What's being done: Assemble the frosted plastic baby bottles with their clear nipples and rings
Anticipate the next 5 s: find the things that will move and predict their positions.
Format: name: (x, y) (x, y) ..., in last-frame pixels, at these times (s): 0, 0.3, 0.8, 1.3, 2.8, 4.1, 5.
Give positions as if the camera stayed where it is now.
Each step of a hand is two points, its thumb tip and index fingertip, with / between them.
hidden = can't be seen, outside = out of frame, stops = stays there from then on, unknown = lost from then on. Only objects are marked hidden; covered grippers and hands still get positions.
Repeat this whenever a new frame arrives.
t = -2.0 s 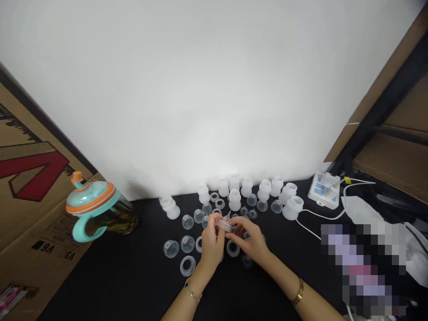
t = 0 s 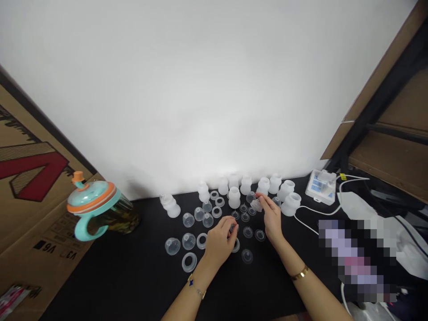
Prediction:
frosted plastic baby bottle: (234, 198) (234, 198) (234, 198) (234, 198) (235, 198) (230, 220) (235, 221)
translucent screw ring: (256, 205) (255, 205) (249, 204) (252, 210) hidden (251, 213) (250, 210)
left hand: (235, 226)/(237, 227) (235, 226)/(238, 227) (235, 226)/(237, 227) (229, 221)/(231, 221) (235, 226)/(238, 227) (233, 217)/(231, 215) (238, 225)/(235, 217)
right hand: (261, 196)/(256, 194) (260, 196)/(255, 194) (255, 198)/(254, 199) (254, 198)/(259, 207) (239, 202)/(234, 203) (253, 201)/(250, 203) (255, 199)/(253, 200)

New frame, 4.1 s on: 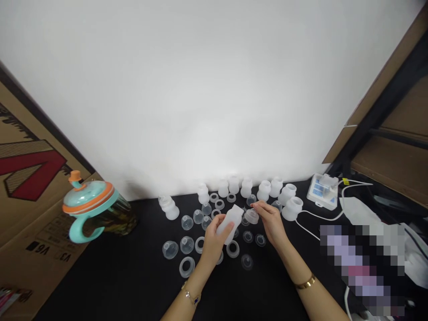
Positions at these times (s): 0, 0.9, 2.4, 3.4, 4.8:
left hand: (233, 221)/(231, 219) (238, 229)/(235, 221) (238, 231)/(232, 220) (234, 230)/(233, 219) (234, 222)/(233, 220)
right hand: (254, 205)/(251, 206) (256, 203)/(254, 204) (251, 205)/(250, 206) (251, 205)/(255, 215) (253, 206)/(246, 205)

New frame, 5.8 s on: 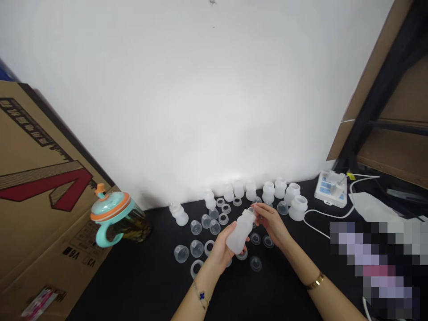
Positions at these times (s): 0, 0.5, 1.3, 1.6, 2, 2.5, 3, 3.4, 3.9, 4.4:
left hand: (235, 220)/(246, 226) (236, 221)/(241, 225) (238, 223)/(237, 221) (241, 224)/(236, 220) (244, 229)/(237, 220) (245, 234)/(239, 219) (244, 232)/(238, 219) (242, 233)/(237, 219) (241, 227)/(238, 221) unknown
right hand: (255, 206)/(251, 206) (255, 206)/(251, 207) (255, 207)/(253, 208) (255, 206)/(254, 208) (255, 206)/(255, 209) (253, 207)/(255, 210) (253, 206)/(257, 213) (254, 205)/(257, 213) (254, 205)/(251, 206) (253, 208)/(246, 205)

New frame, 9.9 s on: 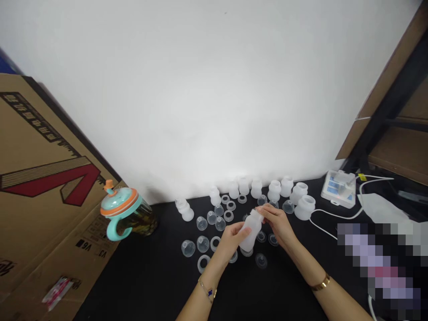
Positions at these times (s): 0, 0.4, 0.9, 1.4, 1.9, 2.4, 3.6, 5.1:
clear dome bottle cap: (288, 206) (288, 206) (288, 206) (288, 206) (288, 206) (288, 206) (288, 206) (276, 205)
left hand: (251, 227)/(256, 226) (252, 228)/(256, 225) (252, 228)/(256, 225) (253, 229)/(256, 224) (252, 229)/(256, 227) (253, 228)/(255, 226) (246, 222)/(250, 222) (246, 222)/(245, 219)
right hand: (258, 209)/(255, 210) (258, 209)/(256, 211) (258, 209)/(255, 211) (258, 209)/(256, 212) (258, 209)/(256, 213) (258, 210)/(256, 213) (266, 201)/(260, 201) (277, 207)/(275, 200)

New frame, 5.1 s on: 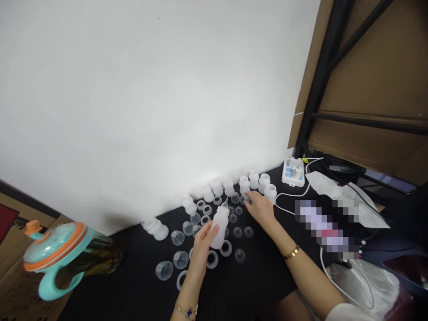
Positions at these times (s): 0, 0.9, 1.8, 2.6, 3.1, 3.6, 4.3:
clear silicone nipple: (226, 203) (233, 211) (228, 207) stops
clear dome bottle cap: (246, 199) (241, 194) (234, 199) (228, 206) stops
left hand: (218, 224)/(220, 220) (222, 230)/(216, 219) stops
right hand: (247, 200)/(245, 194) (242, 194)/(243, 188) (239, 195)/(239, 190) (233, 201)/(232, 197) stops

